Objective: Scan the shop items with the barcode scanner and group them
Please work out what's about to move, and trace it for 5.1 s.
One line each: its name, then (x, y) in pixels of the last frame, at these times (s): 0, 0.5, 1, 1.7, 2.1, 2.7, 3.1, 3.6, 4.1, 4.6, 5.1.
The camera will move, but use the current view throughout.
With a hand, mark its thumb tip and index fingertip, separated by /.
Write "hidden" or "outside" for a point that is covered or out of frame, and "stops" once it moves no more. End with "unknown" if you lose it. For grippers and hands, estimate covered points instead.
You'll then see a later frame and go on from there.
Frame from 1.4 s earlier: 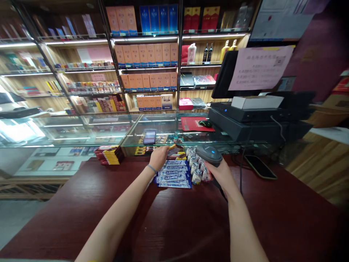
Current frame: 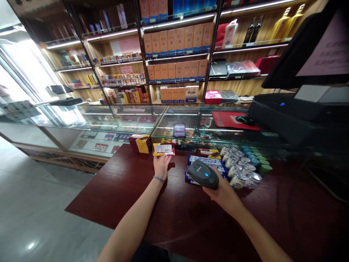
black barcode scanner: (203, 175) (204, 173) (201, 170) (204, 170) (207, 169) (234, 162) (252, 163) (247, 163) (224, 166) (210, 174) (212, 173)
small yellow and red box: (164, 149) (160, 145) (138, 136) (139, 137) (140, 136) stops
blue and white candy stick pack: hidden hidden hidden hidden hidden hidden hidden (206, 165) (180, 153) stops
left hand: (165, 153)/(162, 150) (160, 149)/(157, 150) (137, 138)/(139, 136) (139, 141)/(142, 138) (140, 143)/(142, 138) (189, 162)/(190, 153) (210, 183)/(211, 175) (203, 168)/(206, 165) (178, 153)/(177, 153) stops
right hand: (204, 186)/(203, 174) (202, 183)/(200, 170) (197, 178)/(196, 173) (201, 178)/(200, 170) (202, 176)/(203, 170) (229, 174)/(230, 163) (245, 172)/(248, 168) (241, 172)/(242, 162) (219, 176)/(221, 165) (210, 184)/(209, 170) (211, 182)/(210, 170)

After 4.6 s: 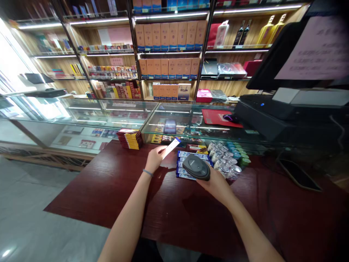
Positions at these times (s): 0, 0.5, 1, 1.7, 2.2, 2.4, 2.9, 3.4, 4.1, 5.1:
black barcode scanner: (196, 167) (198, 166) (197, 167) (201, 165) (211, 159) (217, 156) (230, 155) (231, 155) (192, 170) (193, 168)
blue and white candy stick pack: (170, 148) (170, 148) (131, 153) (127, 150) stops
blue and white candy stick pack: hidden hidden hidden hidden hidden hidden (200, 156) (189, 145) (164, 154) (126, 153)
left hand: (166, 151)/(169, 148) (165, 150)/(168, 148) (128, 154)/(130, 153) (127, 155)/(130, 151) (135, 154)/(137, 148) (156, 156)/(160, 149) (193, 161)/(197, 155) (186, 151)/(188, 144) (163, 156)/(165, 151) (126, 156)/(131, 153)
right hand: (196, 177)/(196, 164) (197, 175)/(197, 163) (195, 175)/(195, 163) (197, 172)/(200, 163) (205, 166)/(208, 157) (211, 166)/(214, 157) (224, 163)/(226, 156) (223, 162)/(225, 156) (193, 180)/(191, 165) (193, 178)/(193, 166)

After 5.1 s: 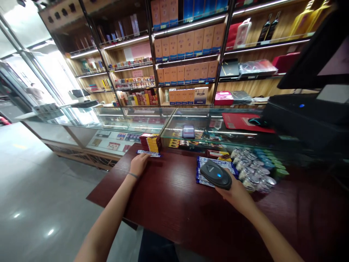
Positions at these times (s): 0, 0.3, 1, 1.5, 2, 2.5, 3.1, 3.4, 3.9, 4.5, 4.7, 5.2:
black barcode scanner: (216, 175) (215, 176) (220, 174) (245, 165) (272, 166) (265, 166) (216, 176) (215, 176) (212, 176) (207, 181) (208, 181) (211, 179)
blue and white candy stick pack: hidden hidden hidden hidden (222, 165) (218, 158) (188, 161) (187, 160) (180, 153) (145, 160) stops
left hand: (148, 158)/(152, 156) (143, 159)/(147, 158) (145, 160)/(149, 157) (180, 160)/(182, 156) (216, 170)/(219, 166) (208, 161)/(209, 161) (187, 159)/(187, 161) (186, 159)/(186, 161) (176, 158)/(177, 154) (142, 162)/(145, 160) stops
right hand: (216, 185)/(215, 173) (215, 185)/(214, 173) (217, 182)/(218, 171) (242, 176)/(241, 164) (264, 174)/(269, 176) (258, 174)/(260, 168) (218, 187)/(218, 173) (217, 187)/(217, 174) (215, 187)/(214, 172) (208, 190)/(208, 176) (208, 190)/(208, 177) (211, 188)/(211, 174)

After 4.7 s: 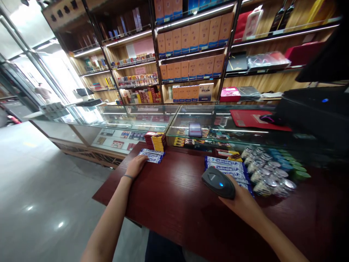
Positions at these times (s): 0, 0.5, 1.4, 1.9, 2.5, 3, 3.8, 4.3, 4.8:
black barcode scanner: (219, 183) (222, 181) (281, 169) (283, 170) (229, 178) (230, 178) (229, 177) (232, 177) (249, 170)
blue and white candy stick pack: hidden hidden (231, 172) (231, 160) (194, 163) (194, 161) (148, 161) stops
left hand: (146, 161)/(149, 160) (146, 161)/(150, 158) (229, 178)/(232, 171) (224, 164)/(226, 163) (195, 159)/(196, 161) (195, 159)/(194, 159) (147, 164)/(150, 162) (146, 163)/(150, 163) (154, 161)/(156, 158)
right hand: (220, 193)/(219, 179) (222, 191)/(222, 176) (277, 181)/(276, 168) (277, 180)/(277, 168) (232, 191)/(229, 174) (233, 191)/(230, 174) (230, 188)/(229, 176) (230, 186)/(230, 175) (243, 180)/(246, 167)

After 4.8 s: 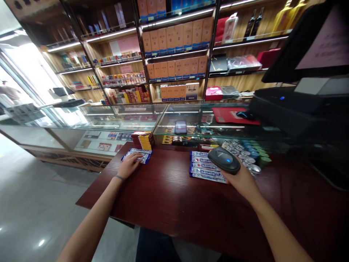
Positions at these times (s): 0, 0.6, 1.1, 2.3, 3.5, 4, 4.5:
black barcode scanner: (224, 160) (245, 157) (249, 156) (213, 168) (210, 168) (217, 164) (239, 158)
blue and white candy stick pack: hidden hidden (214, 169) (179, 157) (141, 151) stops
left hand: (141, 160)/(144, 157) (208, 171)/(212, 165) (213, 177)/(217, 176) (178, 154)/(180, 155) (139, 153)/(143, 151) (149, 152)/(152, 148) (203, 165)/(206, 160)
right hand: (220, 169)/(222, 158) (240, 167)/(241, 157) (243, 166)/(245, 157) (213, 179)/(212, 165) (209, 176)/(209, 166) (214, 172)/(215, 161) (234, 168)/(235, 157)

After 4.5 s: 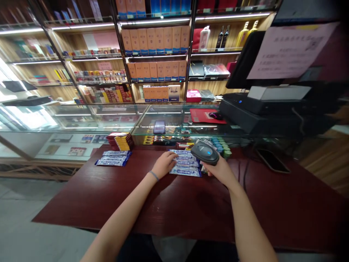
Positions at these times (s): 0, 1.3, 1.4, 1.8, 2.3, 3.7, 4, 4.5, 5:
black barcode scanner: (205, 152) (184, 164) (184, 164) (186, 162) (178, 164) (193, 157) (205, 154) (212, 153) (210, 153)
blue and white candy stick pack: hidden (157, 156) (157, 155) (157, 153) (129, 149) (115, 154) stops
blue and white candy stick pack: hidden hidden hidden hidden hidden hidden hidden (184, 156) (176, 151)
left hand: (177, 162)/(180, 157) (157, 153)/(159, 154) (158, 153)/(159, 154) (157, 151)/(159, 152) (126, 152)/(128, 148) (143, 152)/(145, 148) (173, 159)/(176, 154) (183, 164)/(185, 161) (174, 155)/(175, 149)
right hand: (201, 162)/(202, 152) (186, 173)/(185, 158) (184, 174)/(184, 161) (186, 171)/(185, 159) (178, 173)/(178, 163) (191, 166)/(192, 155) (202, 164)/(203, 153) (208, 162)/(209, 152) (204, 160)/(207, 150)

